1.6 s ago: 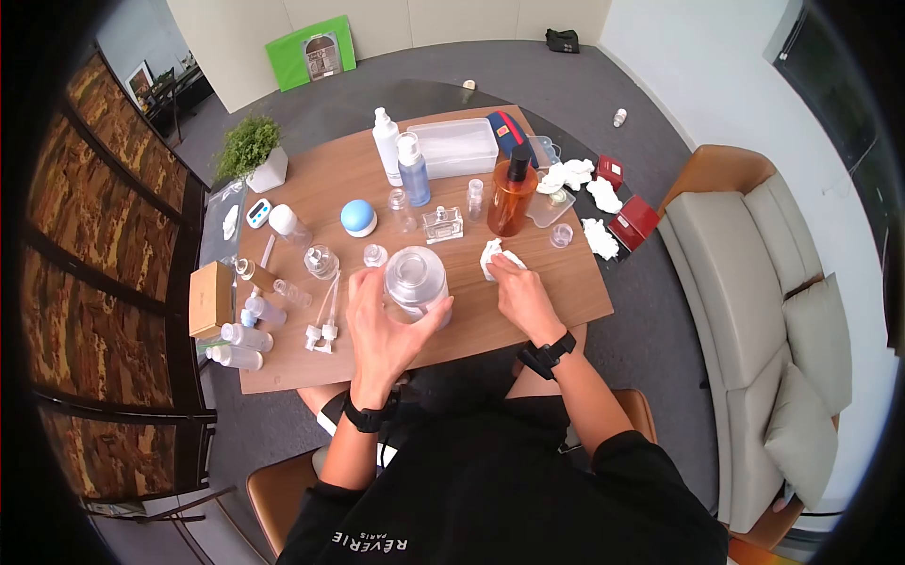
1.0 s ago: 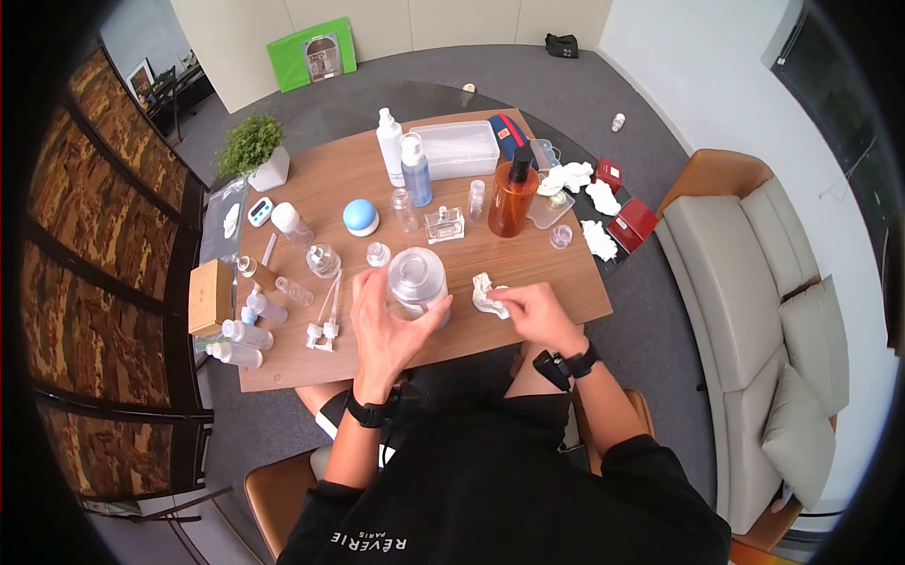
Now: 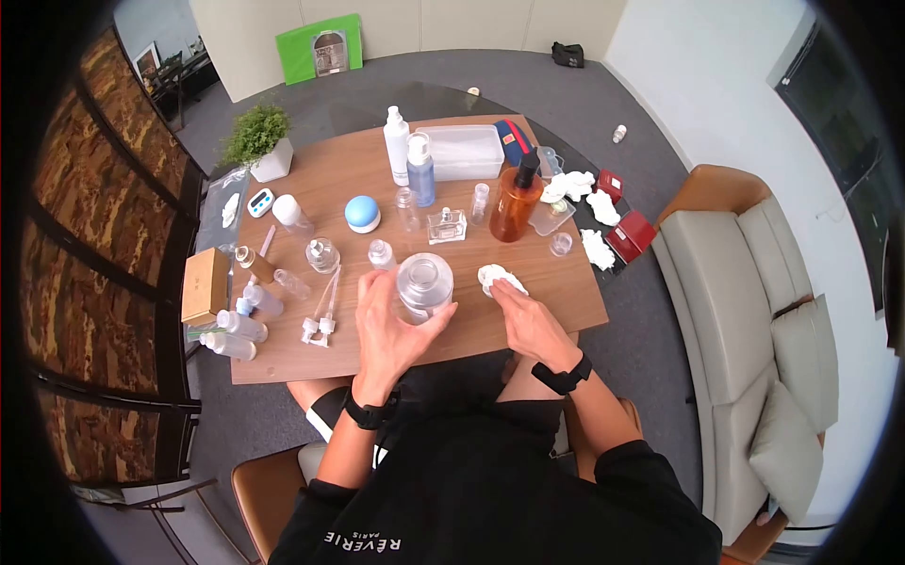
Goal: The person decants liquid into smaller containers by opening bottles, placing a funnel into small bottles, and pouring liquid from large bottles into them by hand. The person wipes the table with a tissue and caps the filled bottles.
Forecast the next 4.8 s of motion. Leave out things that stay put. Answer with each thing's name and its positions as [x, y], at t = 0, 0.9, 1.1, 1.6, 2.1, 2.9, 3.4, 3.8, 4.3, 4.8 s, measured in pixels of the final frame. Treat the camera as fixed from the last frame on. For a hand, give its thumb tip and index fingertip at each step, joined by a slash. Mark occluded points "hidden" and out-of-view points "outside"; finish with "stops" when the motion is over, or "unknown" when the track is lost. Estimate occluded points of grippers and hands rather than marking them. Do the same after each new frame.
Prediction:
large clear bottle with label: [424, 287] [417, 293] [417, 291] [409, 295] [407, 302] [380, 319] [385, 310] [432, 270] [479, 232] [487, 234]
crumpled white tissue: [498, 278] [478, 259] [490, 281] [496, 275] [495, 262] [429, 264] [452, 309] [520, 277] [528, 270] [528, 270]
left hand: [444, 309]/[407, 271] [438, 307]/[402, 273] [437, 307]/[401, 272] [429, 313]/[391, 277] [425, 320]/[387, 285] [403, 337]/[362, 305] [416, 325]/[374, 296] [462, 287]/[425, 255] [502, 249]/[468, 211] [481, 263]/[449, 227]
right hand: [507, 310]/[496, 289] [471, 300]/[478, 272] [478, 327]/[490, 291] [506, 301]/[499, 271] [487, 291]/[493, 264] [423, 300]/[423, 272] [459, 348]/[453, 313] [521, 305]/[521, 282] [550, 293]/[551, 274] [534, 290]/[532, 293]

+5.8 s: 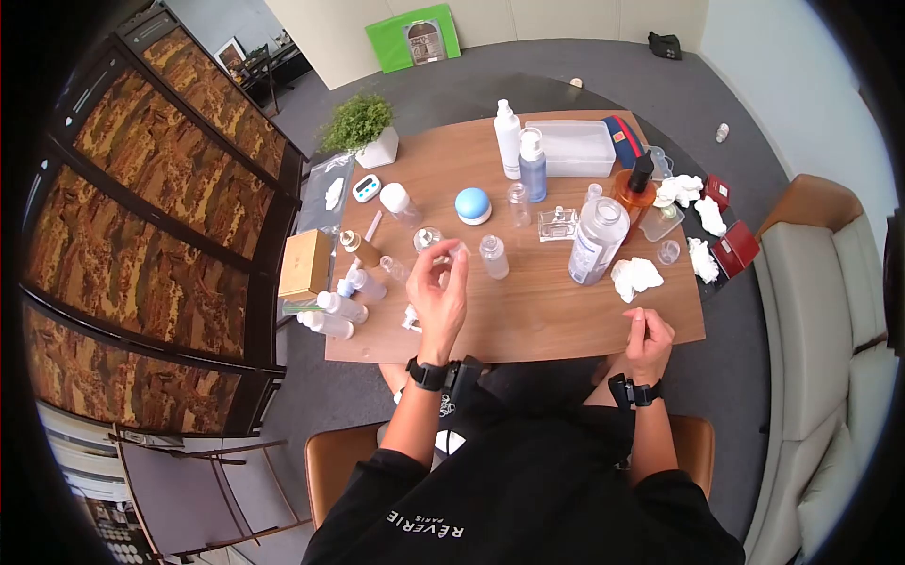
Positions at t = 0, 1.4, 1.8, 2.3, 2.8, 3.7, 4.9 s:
white long-nozzle spray head with tube: [430, 314] [430, 314] [430, 314] [426, 314] [397, 277] [454, 224] hidden
left hand: [463, 256]/[457, 247] [419, 316]/[404, 308] [433, 325]/[415, 316] [434, 322]/[416, 314] [399, 288]/[382, 277] [477, 222]/[467, 213] [496, 245]/[487, 237]
right hand: [641, 309]/[629, 314] [638, 309]/[627, 316] [637, 310]/[628, 317] [637, 311]/[627, 317] [638, 310]/[628, 316] [638, 313]/[631, 320] [494, 268]/[498, 247]

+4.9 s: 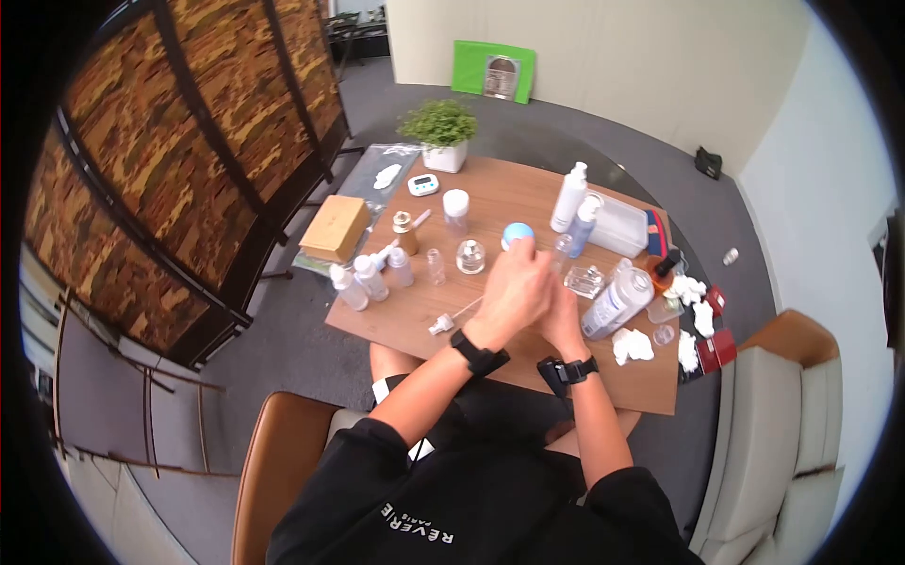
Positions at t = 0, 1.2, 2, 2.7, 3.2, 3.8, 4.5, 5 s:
left hand: [548, 276]/[544, 265] [515, 290]/[529, 243] [535, 284]/[514, 234] [533, 282]/[525, 238] [535, 281]/[518, 236] [546, 285]/[532, 242] [533, 280]/[522, 238] [536, 281]/[525, 242]

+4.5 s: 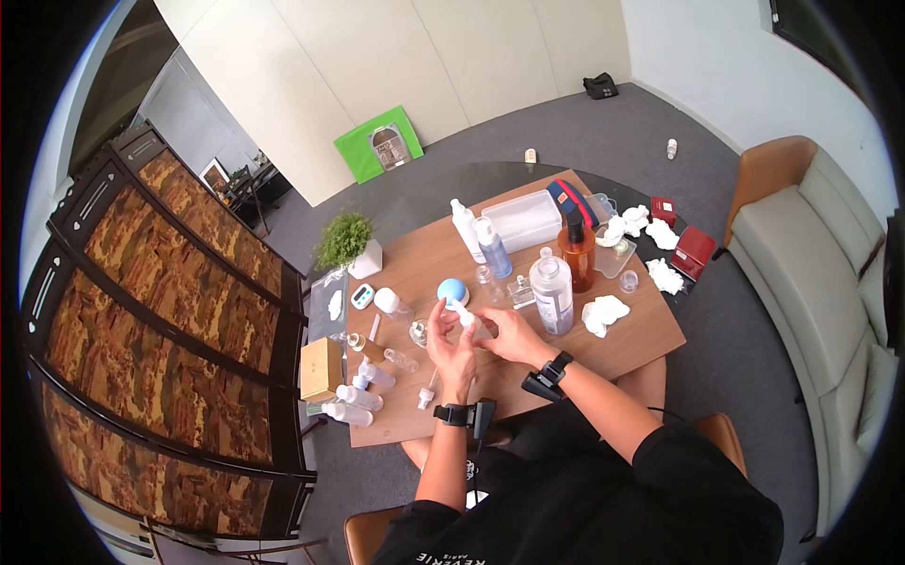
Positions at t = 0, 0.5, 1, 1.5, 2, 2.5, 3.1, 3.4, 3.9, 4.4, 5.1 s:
white long-nozzle spray head with tube: [462, 314] [467, 313] [467, 314] [468, 317] [467, 315] [469, 313] [398, 327] [362, 365] [364, 375] stops
small frosted plastic bottle: [478, 329] [479, 330] [481, 331] [482, 331] [483, 323] [486, 320] [430, 346] [384, 386] [389, 393] stops
left hand: [472, 324]/[440, 299] [474, 324]/[444, 299] [476, 322]/[446, 301] [478, 322]/[444, 305] [475, 319]/[446, 304] [478, 320]/[454, 301] [418, 328]/[381, 311] [380, 366]/[348, 349] [378, 378]/[349, 366] [374, 388]/[341, 373] [448, 365]/[446, 361]
right hand: [473, 342]/[472, 314] [475, 342]/[472, 314] [473, 340]/[472, 315] [476, 337]/[475, 320] [480, 332]/[476, 320] [477, 333]/[477, 320] [527, 346]/[517, 335] [539, 358]/[529, 351] [541, 359]/[533, 353] [551, 360]/[537, 358] [548, 356]/[541, 358]

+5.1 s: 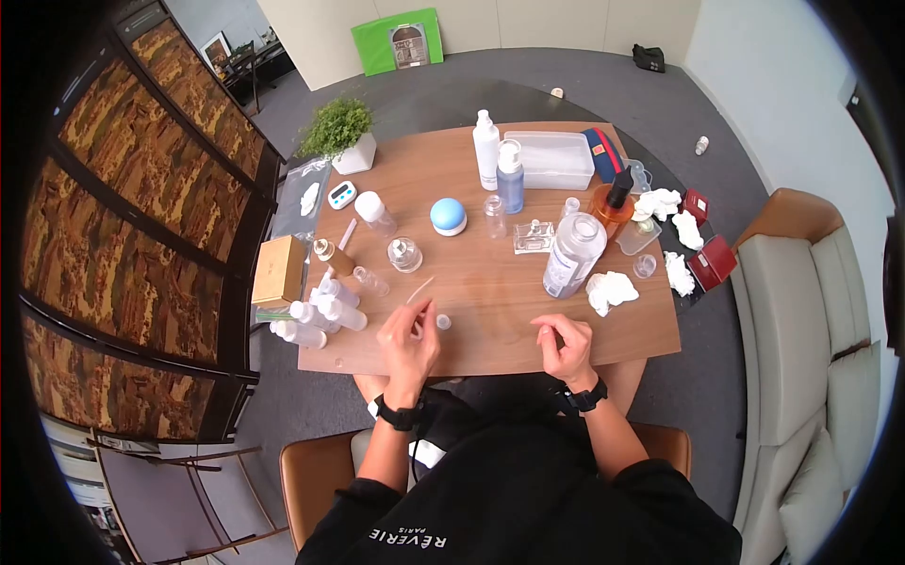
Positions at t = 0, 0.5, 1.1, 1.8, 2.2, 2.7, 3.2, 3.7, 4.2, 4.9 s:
spray pump with curved tube: [390, 329] [390, 329] [390, 329] [390, 329] [390, 328] [390, 330] [379, 303] [382, 292] [392, 317] [394, 317]
small clear bottle: [495, 216] [495, 216] [483, 272] [472, 301] stops
left hand: [430, 306]/[428, 301] [493, 233]/[470, 205] [497, 275]/[473, 254] [460, 321]/[434, 294] [394, 340]/[378, 322] [396, 337]/[382, 325] [383, 314]/[371, 290] [393, 304]/[375, 291] [395, 318]/[381, 311] [430, 318]/[430, 318]

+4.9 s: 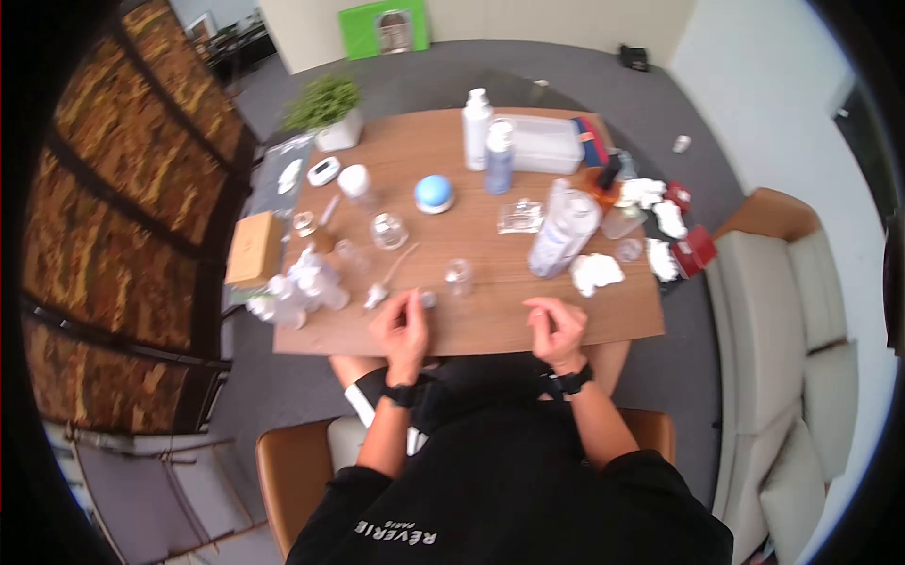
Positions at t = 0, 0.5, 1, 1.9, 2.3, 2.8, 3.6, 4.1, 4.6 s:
large clear bottle with label: [564, 234] [564, 234] [564, 234] [564, 234] [564, 234] [564, 234] [553, 238] [532, 244] [516, 268]
small clear bottle: [458, 278] [458, 278] [458, 278] [458, 278] [458, 278] [458, 278] [458, 278] [459, 276] [464, 296]
small clear funnel: [628, 250] [628, 250] [630, 250] [446, 268] [431, 275] [419, 292] stops
left hand: [415, 295]/[415, 295] [414, 298]/[414, 300] [412, 299]/[412, 300] [410, 300]/[410, 301] [412, 301]/[412, 301] [413, 301]/[414, 302] [421, 303]/[414, 297] [474, 284]/[445, 261] [475, 306]/[456, 277]
right hand: [541, 307]/[531, 303] [652, 240]/[656, 239] [626, 257]/[639, 242] [463, 279]/[458, 247] [456, 282]/[448, 255] [528, 260]/[530, 240] [538, 251]/[570, 214] [529, 265]/[545, 206] [530, 287]/[518, 234]

